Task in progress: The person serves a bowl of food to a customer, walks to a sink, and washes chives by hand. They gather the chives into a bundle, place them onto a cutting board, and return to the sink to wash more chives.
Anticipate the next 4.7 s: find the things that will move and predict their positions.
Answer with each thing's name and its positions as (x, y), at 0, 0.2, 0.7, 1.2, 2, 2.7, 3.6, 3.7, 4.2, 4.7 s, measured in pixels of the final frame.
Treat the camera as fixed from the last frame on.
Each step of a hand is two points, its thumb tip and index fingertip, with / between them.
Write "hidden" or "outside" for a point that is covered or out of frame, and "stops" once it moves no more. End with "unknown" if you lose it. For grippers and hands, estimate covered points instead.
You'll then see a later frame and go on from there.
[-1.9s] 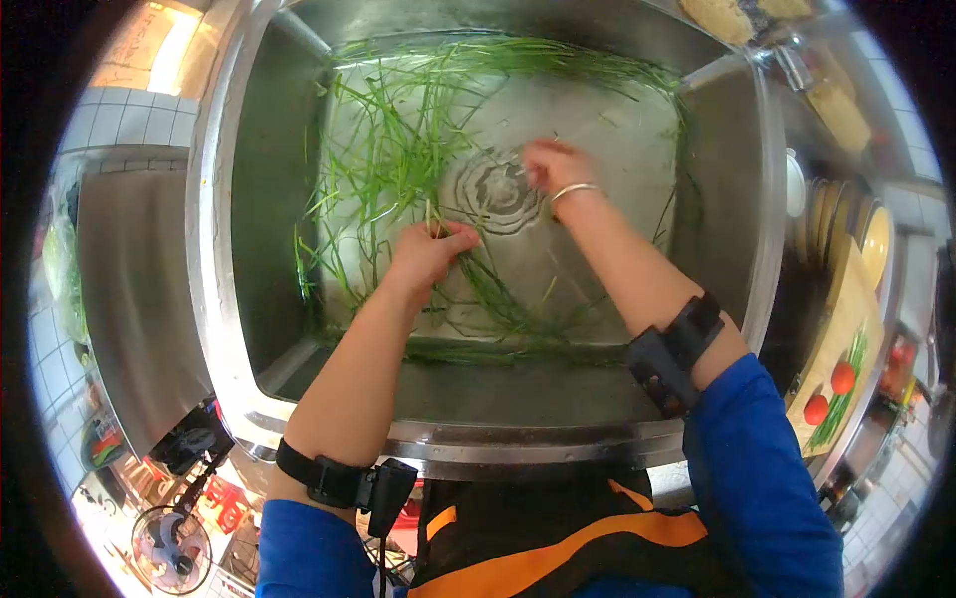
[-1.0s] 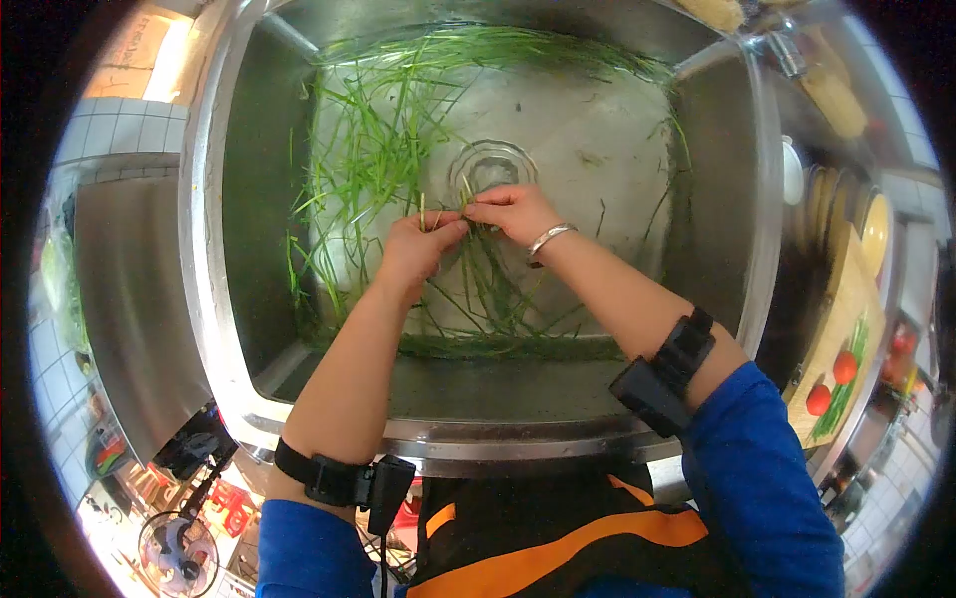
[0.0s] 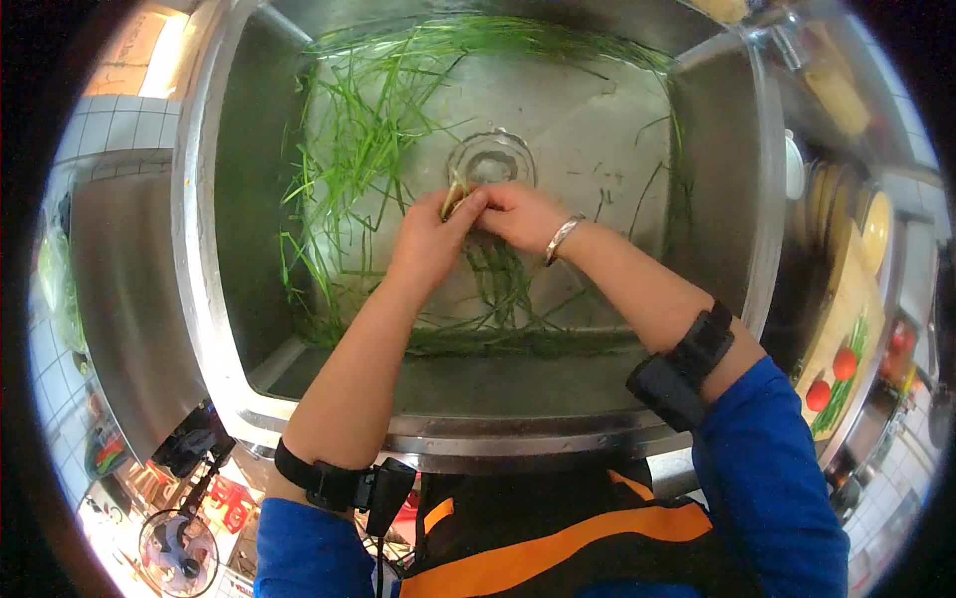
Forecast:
bundle of green chives: (485, 251) (466, 241) (259, 169) (469, 272) (437, 275) (428, 272) (430, 268) (431, 269) (411, 265) (421, 267)
left hand: (469, 196)/(467, 190) (454, 181)/(460, 181) (121, 180)/(144, 154) (474, 213)/(469, 218) (489, 242)/(481, 241) (477, 238)/(471, 240) (486, 211)/(488, 217) (483, 200)/(482, 207) (444, 181)/(440, 200) (458, 189)/(458, 192)
right hand: (465, 217)/(468, 215) (451, 215)/(448, 221) (549, 152)/(550, 155) (545, 240)/(540, 235) (527, 208)/(531, 203) (519, 213)/(521, 205) (519, 194)/(519, 214) (514, 199)/(513, 218) (516, 135)/(541, 140) (462, 202)/(465, 211)

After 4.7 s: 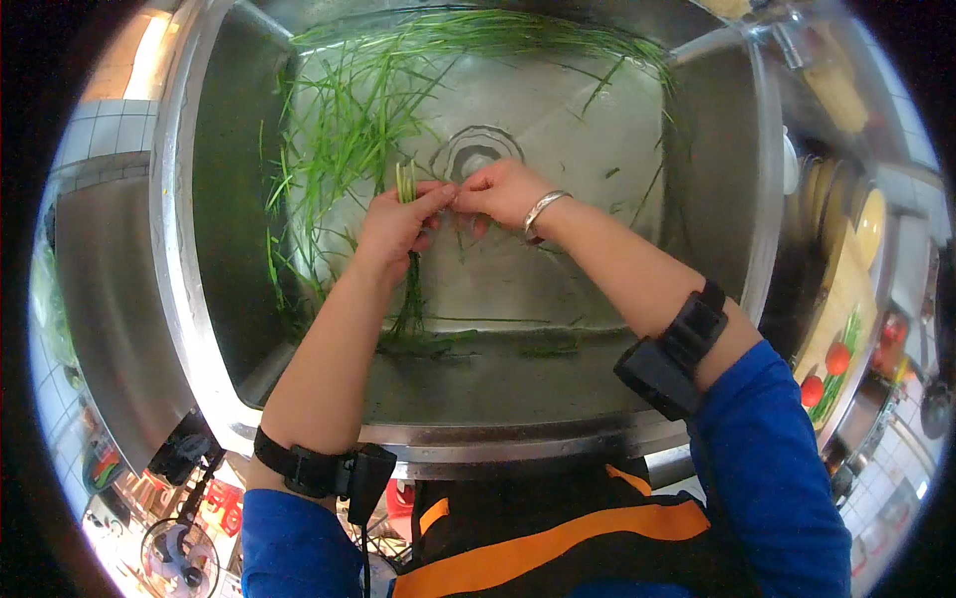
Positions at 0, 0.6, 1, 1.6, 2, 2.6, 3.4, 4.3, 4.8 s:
bundle of green chives: (411, 269) (395, 264) (425, 270) (419, 276) (405, 273) (416, 264) (171, 303) (424, 271) (425, 278)
left hand: (448, 188)/(447, 191) (406, 167)/(406, 169) (462, 199)/(467, 193) (473, 208)/(472, 214) (469, 214)/(468, 218) (473, 210)/(470, 214) (112, 226)/(133, 202) (449, 201)/(453, 197) (461, 212)/(460, 216)
right hand: (451, 201)/(455, 210) (609, 192)/(610, 190) (471, 209)/(476, 212) (479, 202)/(477, 191) (526, 157)/(516, 144) (492, 218)/(490, 223) (638, 295)/(636, 296) (483, 172)/(473, 170) (459, 155)/(455, 159)

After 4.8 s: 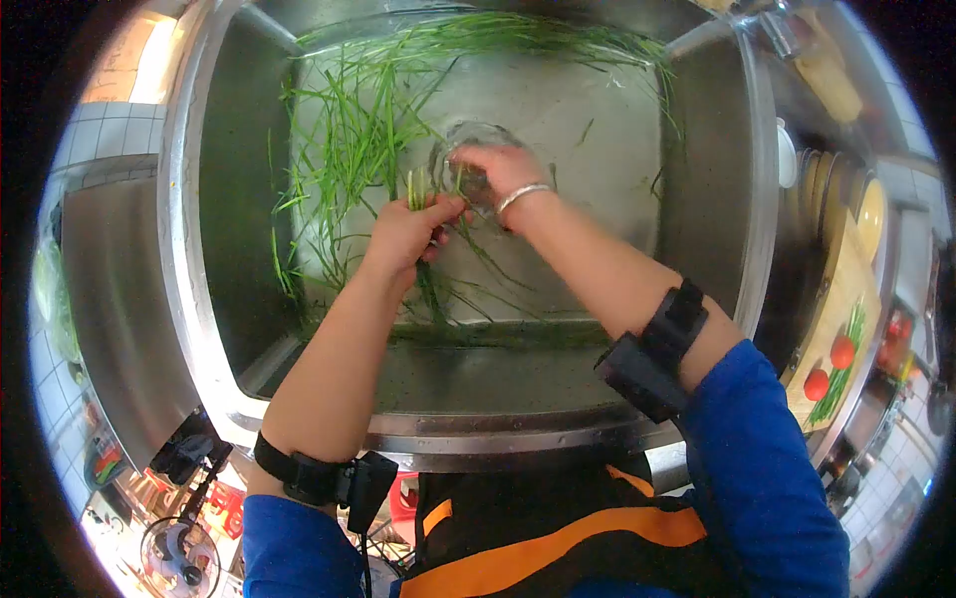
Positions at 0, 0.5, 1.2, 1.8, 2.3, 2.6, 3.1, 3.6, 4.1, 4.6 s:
bundle of green chives: (424, 269) (424, 265) (415, 263) (263, 236) (242, 282) (272, 308) (346, 333) (349, 335) (314, 286) (331, 251)
clump of loose chive leaves: (490, 33) (490, 33) (490, 33) (490, 33) (517, 31) (495, 61) (484, 60) (542, 123) (654, 135) (654, 135)
left hand: (460, 203)/(460, 208) (461, 201)/(462, 203) (435, 192)/(431, 195) (188, 164)/(207, 148) (138, 217)/(163, 185) (194, 221)/(214, 183) (282, 229)/(305, 196) (293, 243)/(312, 218) (235, 196)/(271, 158) (196, 199)/(229, 156)
right hand: (457, 149)/(454, 154) (476, 176)/(483, 171) (452, 232)/(460, 244) (501, 272)/(508, 274) (572, 58)/(575, 29) (534, 155)/(522, 118) (444, 96)/(437, 74) (545, 109)/(553, 94) (539, 161)/(520, 134) (438, 274)/(429, 295)

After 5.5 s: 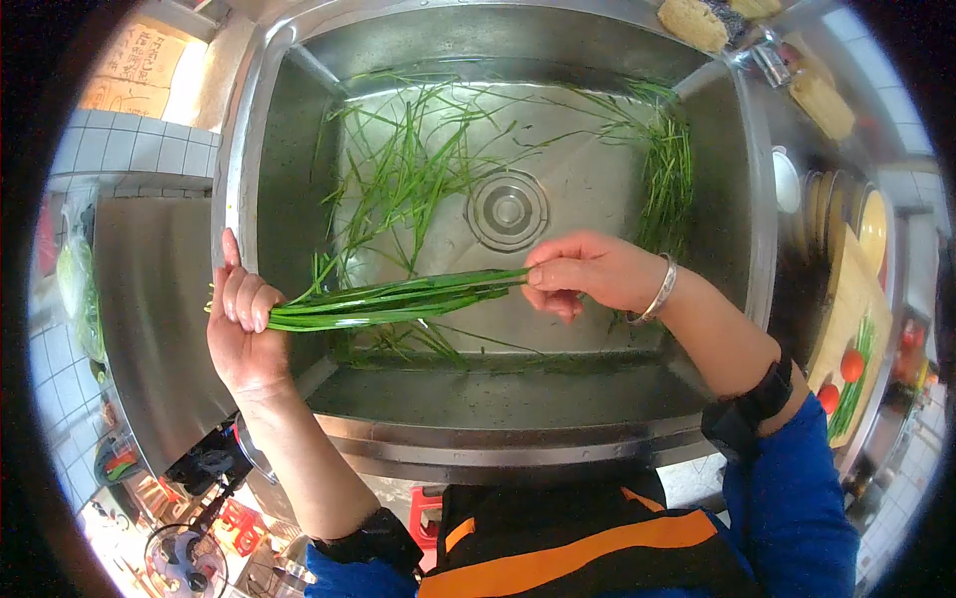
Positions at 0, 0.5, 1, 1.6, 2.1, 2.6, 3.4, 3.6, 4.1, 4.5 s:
bundle of green chives: (366, 303) (323, 322) (332, 342) (329, 315) (365, 295) (365, 312) (513, 314) (716, 302) (871, 379) (860, 364)
left hand: (218, 269)/(227, 232) (207, 274)/(215, 237) (207, 264)/(215, 220) (204, 278)/(212, 237) (240, 269)/(253, 225) (256, 246)/(288, 196) (515, 228)/(552, 147) (641, 233)/(623, 134) (380, 190)/(379, 169) (443, 201)/(428, 184)
right hand: (534, 280)/(543, 312) (564, 225)/(560, 209) (486, 299)/(440, 281) (479, 260)/(471, 267) (525, 194)/(516, 203) (627, 240)/(622, 224) (592, 366)/(591, 331) (797, 352)/(799, 336) (892, 358)/(903, 346) (618, 223)/(606, 197)

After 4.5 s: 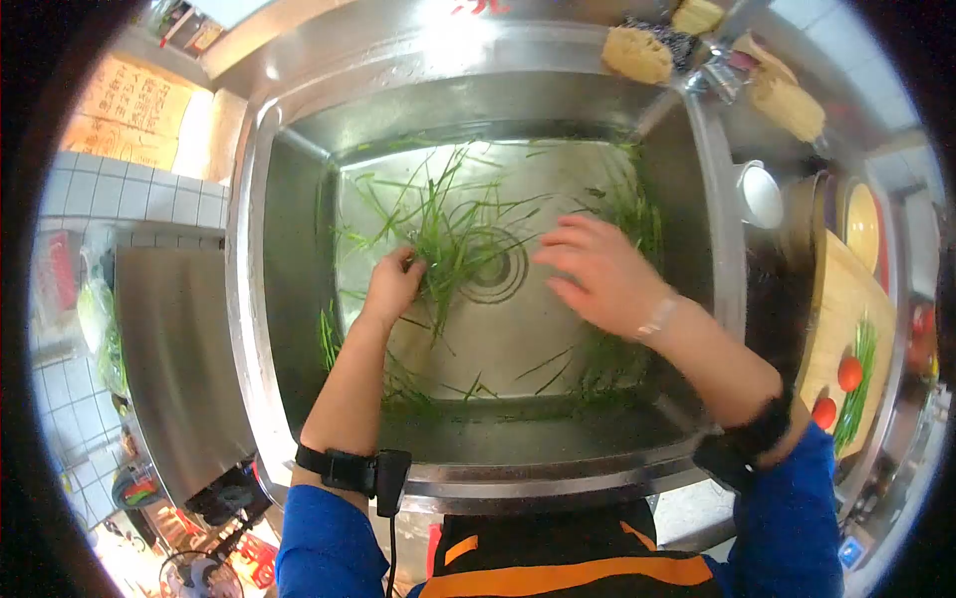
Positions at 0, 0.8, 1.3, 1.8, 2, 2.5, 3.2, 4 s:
small bunch of chive stalks: hidden hidden (457, 293) (451, 314) (448, 308) (419, 302) (317, 363) (398, 343)
left hand: (423, 265)/(411, 249) (369, 286)/(365, 266) (427, 329)/(435, 312) (434, 308)/(435, 310) (423, 300)/(424, 293) (379, 280)/(387, 279) (296, 317)/(306, 311) (396, 293)/(405, 284)
right hand: (561, 281)/(547, 259) (530, 299)/(518, 290) (471, 294)/(479, 291) (455, 315)/(458, 308) (426, 268)/(427, 255) (433, 313)/(435, 326) (448, 270)/(447, 267) (417, 300)/(417, 306)

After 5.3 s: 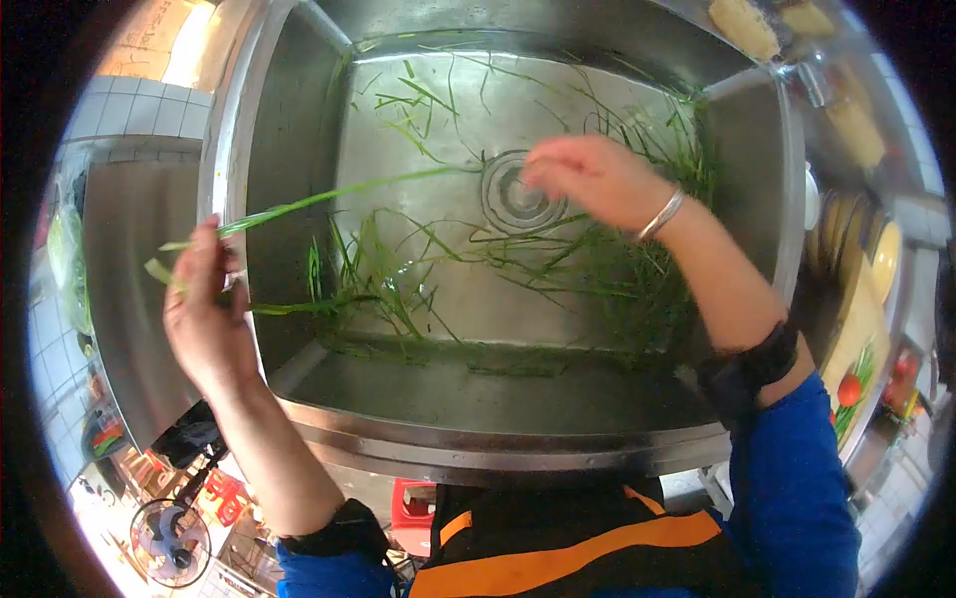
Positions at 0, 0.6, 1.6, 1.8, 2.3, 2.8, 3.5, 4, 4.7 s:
small bunch of chive stalks: (257, 269) (260, 351) (411, 292) (331, 292) (363, 311) (318, 306) (192, 425) (214, 410) (260, 392)
left hand: (200, 237)/(210, 222) (201, 281)/(226, 266) (413, 219)/(424, 218) (311, 216)/(329, 226) (370, 264)/(383, 282) (286, 255)/(301, 251) (116, 409)/(122, 398) (133, 385)/(142, 379) (188, 323)/(210, 311)
right hand: (536, 178)/(532, 176) (540, 215)/(552, 203) (458, 263)/(465, 281) (547, 240)/(551, 238) (425, 194)/(408, 178) (376, 306)/(370, 301) (350, 263)/(353, 248) (541, 221)/(527, 194) (371, 132)/(363, 133)

